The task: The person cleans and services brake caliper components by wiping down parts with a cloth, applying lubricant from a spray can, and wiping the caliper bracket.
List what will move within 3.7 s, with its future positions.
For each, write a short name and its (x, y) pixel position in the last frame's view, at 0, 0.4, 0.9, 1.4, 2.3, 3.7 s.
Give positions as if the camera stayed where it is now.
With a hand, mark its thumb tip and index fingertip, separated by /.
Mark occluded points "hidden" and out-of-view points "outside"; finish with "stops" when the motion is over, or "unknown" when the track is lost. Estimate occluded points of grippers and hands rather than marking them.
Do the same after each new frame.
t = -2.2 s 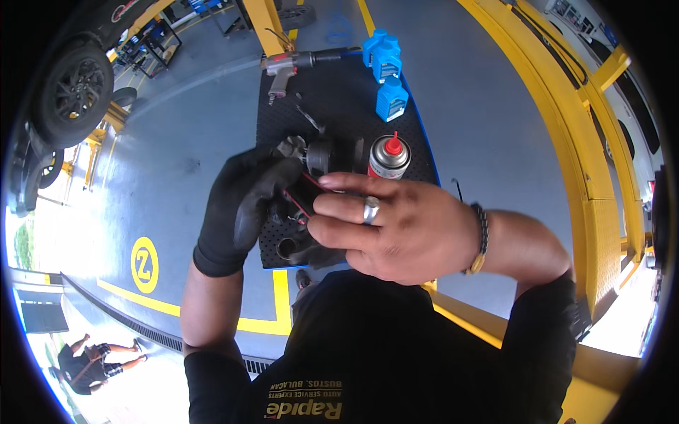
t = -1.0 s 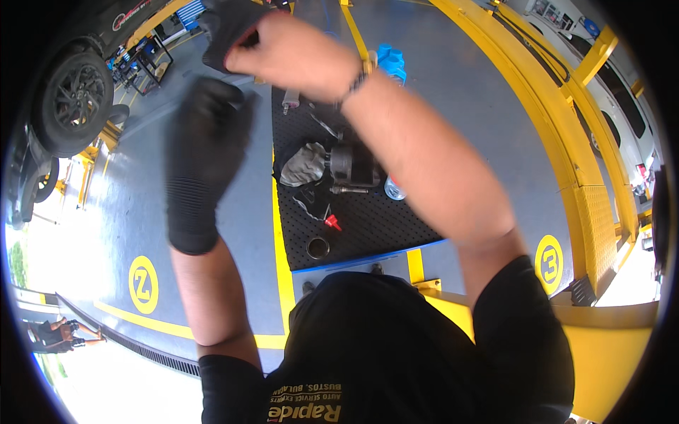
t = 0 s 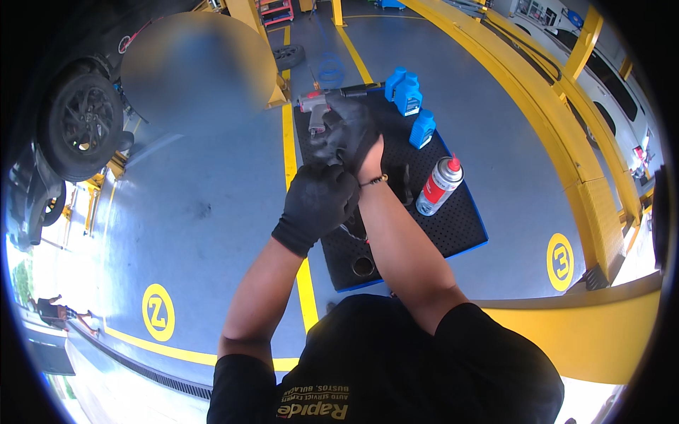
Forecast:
red and silver spray can: (439, 187) (439, 187) (439, 187) (439, 187) (447, 184) (393, 177)
dark metal brake caliper: (400, 185) (400, 185) (400, 185) (400, 185) (248, 248) (157, 222)
left hand: (351, 188)/(340, 190) (360, 220)/(359, 216) (385, 260)/(381, 253) (396, 225)/(395, 212) (235, 250)/(251, 239) (153, 224)/(159, 222)
right hand: (336, 112)/(325, 105) (365, 104)/(360, 92) (458, 124)/(407, 71) (494, 170)/(511, 148) (451, 185)/(457, 165) (205, 167)/(206, 166)

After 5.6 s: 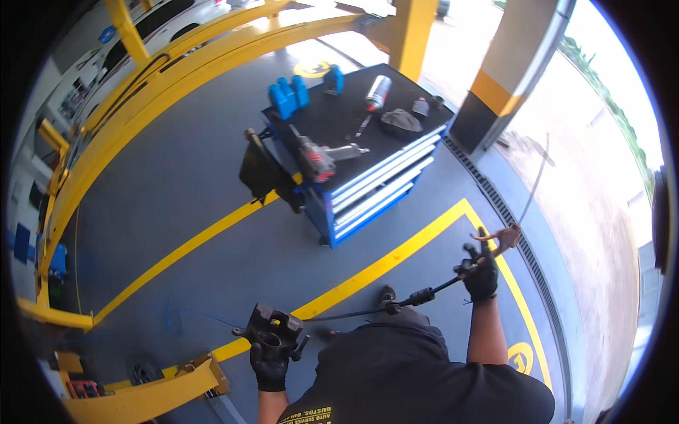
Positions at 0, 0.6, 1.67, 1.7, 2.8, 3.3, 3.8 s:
red and silver spray can: (378, 93) (378, 93) (378, 93) (378, 93) (378, 93) (368, 74) (440, 107)
dark metal brake caliper: (274, 331) (484, 211) (428, 248) (414, 251) (245, 295) (238, 270) (237, 269)
long-nozzle air blow gun on blue hose: (506, 238) (534, 343) (519, 232) (504, 217) (232, 243) (222, 223) (227, 231)
left hand: (256, 345)/(265, 319) (476, 205)/(479, 199) (411, 245)/(424, 233) (398, 252)/(413, 237) (254, 282)/(230, 268) (213, 269)/(213, 247) (223, 277)/(219, 261)
right hand: (481, 254)/(485, 236) (531, 342)/(521, 343) (500, 243)/(479, 240) (484, 234)/(463, 231) (387, 105)/(382, 90) (376, 86)/(375, 73) (438, 107)/(442, 106)

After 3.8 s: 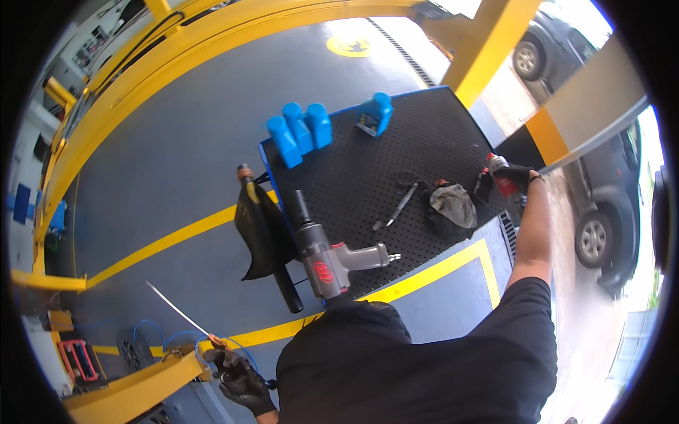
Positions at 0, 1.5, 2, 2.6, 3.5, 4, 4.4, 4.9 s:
red and silver spray can: (503, 176) (116, 193) (69, 247) (65, 249) (54, 305) (54, 337) (65, 367) (80, 391)
dark metal brake caliper: (231, 368) (104, 332) (88, 327) (67, 317) (69, 343) (70, 353) (73, 367) (75, 373)
metal caliper piston: hidden (108, 185) (69, 253) (67, 258) (58, 311) (59, 344) (69, 375) (84, 397)
long-nozzle air blow gun on blue hose: (217, 342) (99, 321) (85, 322) (66, 317) (69, 344) (71, 354) (75, 371) (79, 379)
left hand: (218, 379)/(212, 354) (101, 343)/(102, 329) (88, 333)/(88, 329) (65, 321)/(69, 320) (68, 347)/(72, 347) (68, 355)/(74, 358) (73, 370)/(77, 372) (74, 373)/(79, 377)
right hand: (500, 176)/(505, 172) (111, 179)/(114, 178) (66, 237)/(72, 247) (64, 247)/(70, 255) (55, 302)/(61, 308) (54, 334)/(61, 342) (65, 367)/(71, 373) (81, 393)/(88, 398)

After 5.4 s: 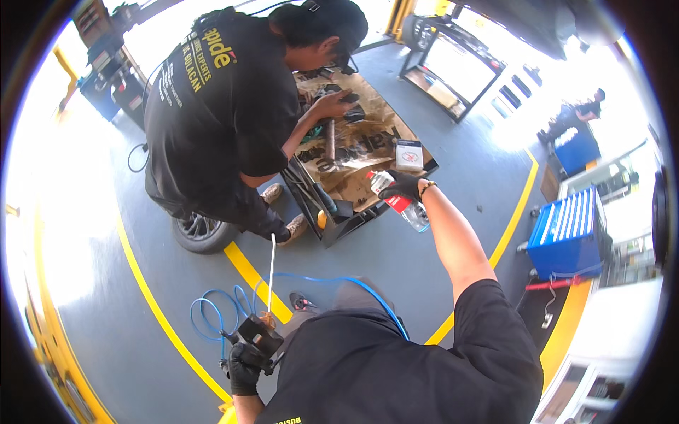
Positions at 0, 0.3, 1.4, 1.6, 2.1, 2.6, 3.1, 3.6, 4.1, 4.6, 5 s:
red and silver spray can: (400, 201) (394, 188) (377, 133) (377, 133) (377, 133) hidden hidden hidden hidden hidden hidden
dark metal brake caliper: (258, 341) (295, 342) (349, 324) (343, 336) (325, 393) outside outside outside outside outside outside
long-nozzle air blow gun on blue hose: (267, 319) (293, 315) (351, 280) (359, 257) (348, 300) outside outside outside outside outside outside
left hand: (244, 347)/(251, 347) (280, 355)/(285, 337) (343, 350)/(324, 313) (337, 365)/(321, 329) outside/(306, 396) outside outside outside outside outside outside
right hand: (382, 196)/(379, 175) (386, 201)/(373, 185) (360, 292)/(335, 284) (368, 268)/(349, 260) (357, 310)/(347, 306) outside outside unknown

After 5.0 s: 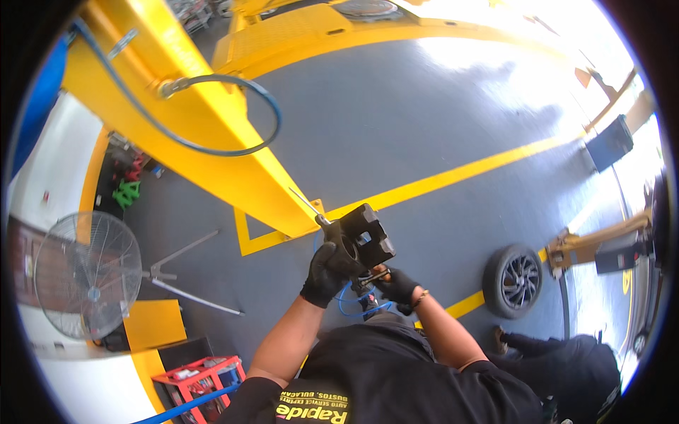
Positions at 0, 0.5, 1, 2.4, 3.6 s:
dark metal brake caliper: (358, 241) (359, 245) (365, 240) (361, 259) (346, 275)
long-nozzle air blow gun on blue hose: (378, 273) (439, 330) (429, 321) (434, 301) (434, 298)
left hand: (327, 247)/(347, 226) (358, 238)/(354, 232) (355, 235)/(362, 225) (355, 253)/(368, 242) (334, 260)/(350, 258)
right hand: (375, 283)/(373, 274) (433, 339)/(432, 339) (426, 331)/(423, 331) (428, 311)/(433, 312) (434, 312)/(446, 308)

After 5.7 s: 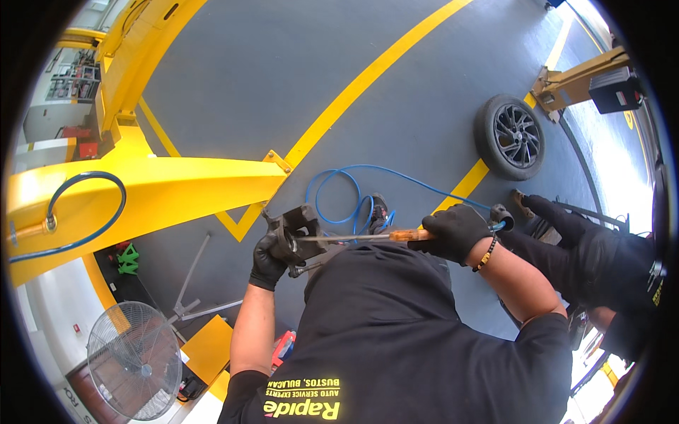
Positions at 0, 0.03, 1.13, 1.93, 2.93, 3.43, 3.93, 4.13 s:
dark metal brake caliper: (295, 235) (295, 235) (295, 255) (292, 250) (287, 269) (348, 274) (401, 288) (404, 294)
long-nozzle air blow gun on blue hose: (408, 235) (407, 240) (404, 231) (391, 205) (388, 288) (429, 326) (534, 359) (545, 350)
left hand: (271, 236)/(292, 218) (270, 236)/(292, 219) (265, 252)/(287, 238) (265, 261)/(274, 243) (283, 254)/(309, 241) (336, 264)/(356, 257) (394, 285)/(405, 276) (395, 292)/(403, 284)
right hand: (415, 247)/(434, 232) (415, 249)/(434, 233) (412, 237)/(431, 220) (394, 225)/(409, 210) (389, 304)/(400, 293) (426, 339)/(433, 331) (534, 354)/(535, 352) (545, 341)/(545, 340)

